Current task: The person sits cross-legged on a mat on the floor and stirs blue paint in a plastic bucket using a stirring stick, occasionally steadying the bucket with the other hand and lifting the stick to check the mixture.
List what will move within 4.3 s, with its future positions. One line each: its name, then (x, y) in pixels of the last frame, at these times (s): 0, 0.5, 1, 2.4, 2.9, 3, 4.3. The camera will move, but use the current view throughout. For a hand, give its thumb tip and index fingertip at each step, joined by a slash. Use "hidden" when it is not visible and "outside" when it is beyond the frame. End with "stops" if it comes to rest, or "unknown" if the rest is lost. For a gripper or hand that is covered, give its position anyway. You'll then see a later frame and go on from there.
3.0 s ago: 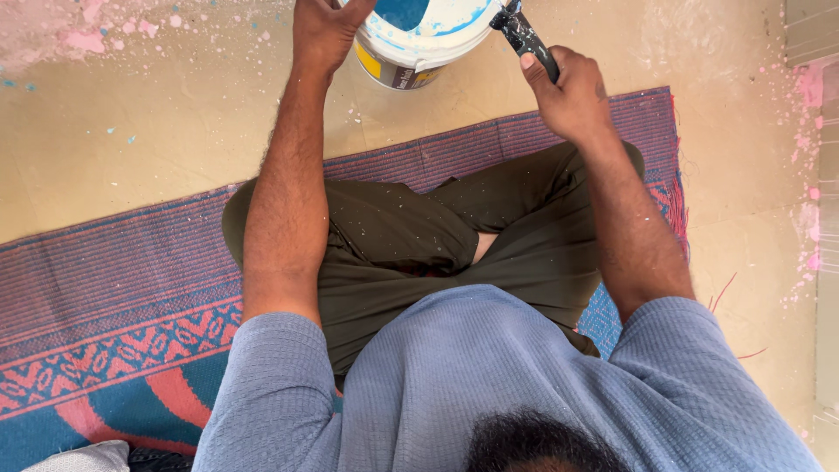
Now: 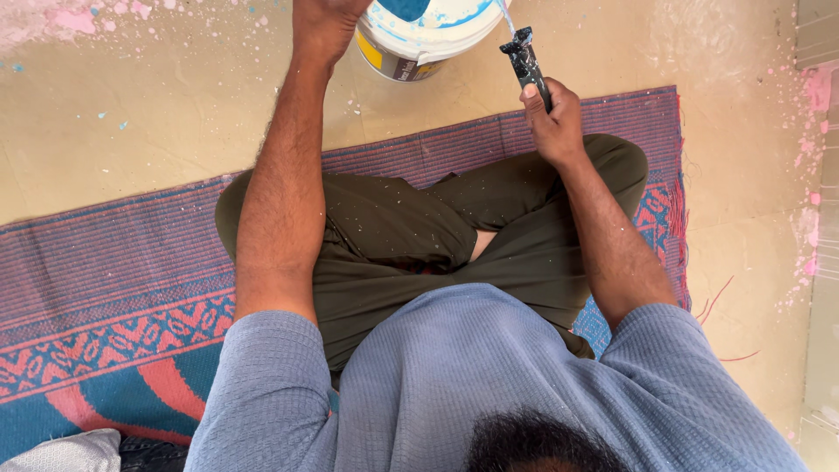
black-handled paint roller: (526, 63) (520, 69) (506, 35) (455, 58) (436, 79) (444, 82) (435, 87)
right hand: (526, 86)/(528, 105) (532, 85)/(516, 108) (509, 63)/(526, 82) (464, 93)/(468, 101) (448, 117)/(435, 111) (455, 119)/(441, 108) (440, 131)/(429, 108)

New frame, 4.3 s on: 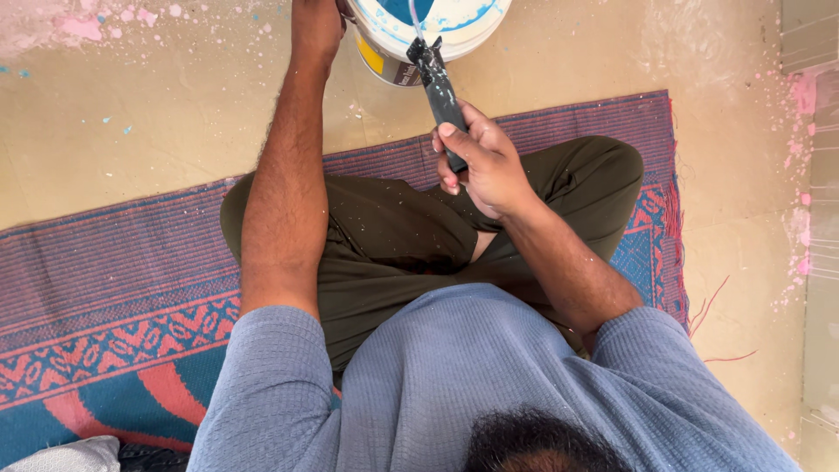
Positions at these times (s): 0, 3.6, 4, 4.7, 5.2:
white plastic paint bucket: (418, 31) hidden (386, 26) (386, 20) (386, 15)
black-handled paint roller: (438, 87) (511, 29) (515, 10) hidden hidden
right hand: (444, 128)/(432, 108) (503, 57)/(501, 63) (509, 36)/(511, 48) unknown

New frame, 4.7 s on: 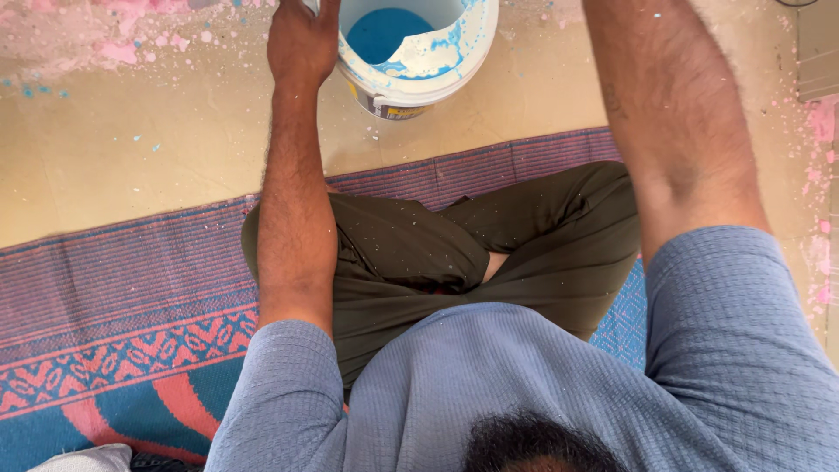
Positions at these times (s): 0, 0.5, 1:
left hand: outside/(305, 0) outside outside

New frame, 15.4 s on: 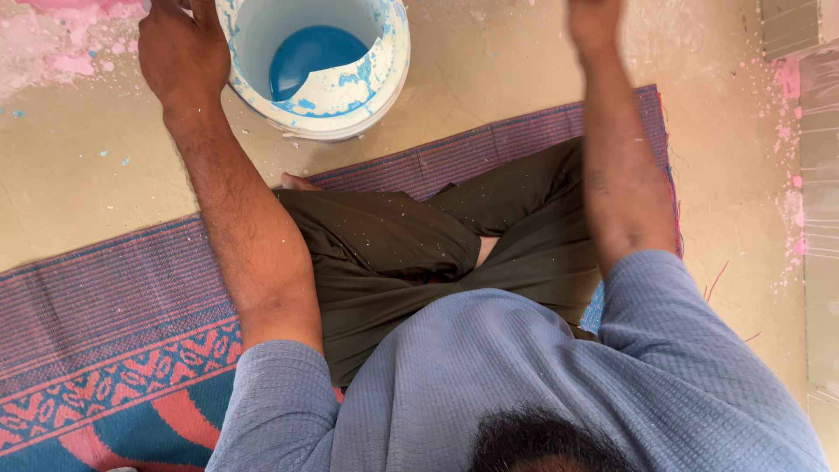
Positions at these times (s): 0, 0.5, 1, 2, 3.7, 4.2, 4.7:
white plastic paint bucket: (316, 63) (317, 61) (316, 62) (303, 68) (306, 73) (303, 70) (339, 64)
black-handled paint roller: hidden hidden (509, 13) (436, 26) hidden hidden (500, 0)
left hand: outside outside outside outside outside/(182, 17) outside/(175, 11) outside/(232, 6)

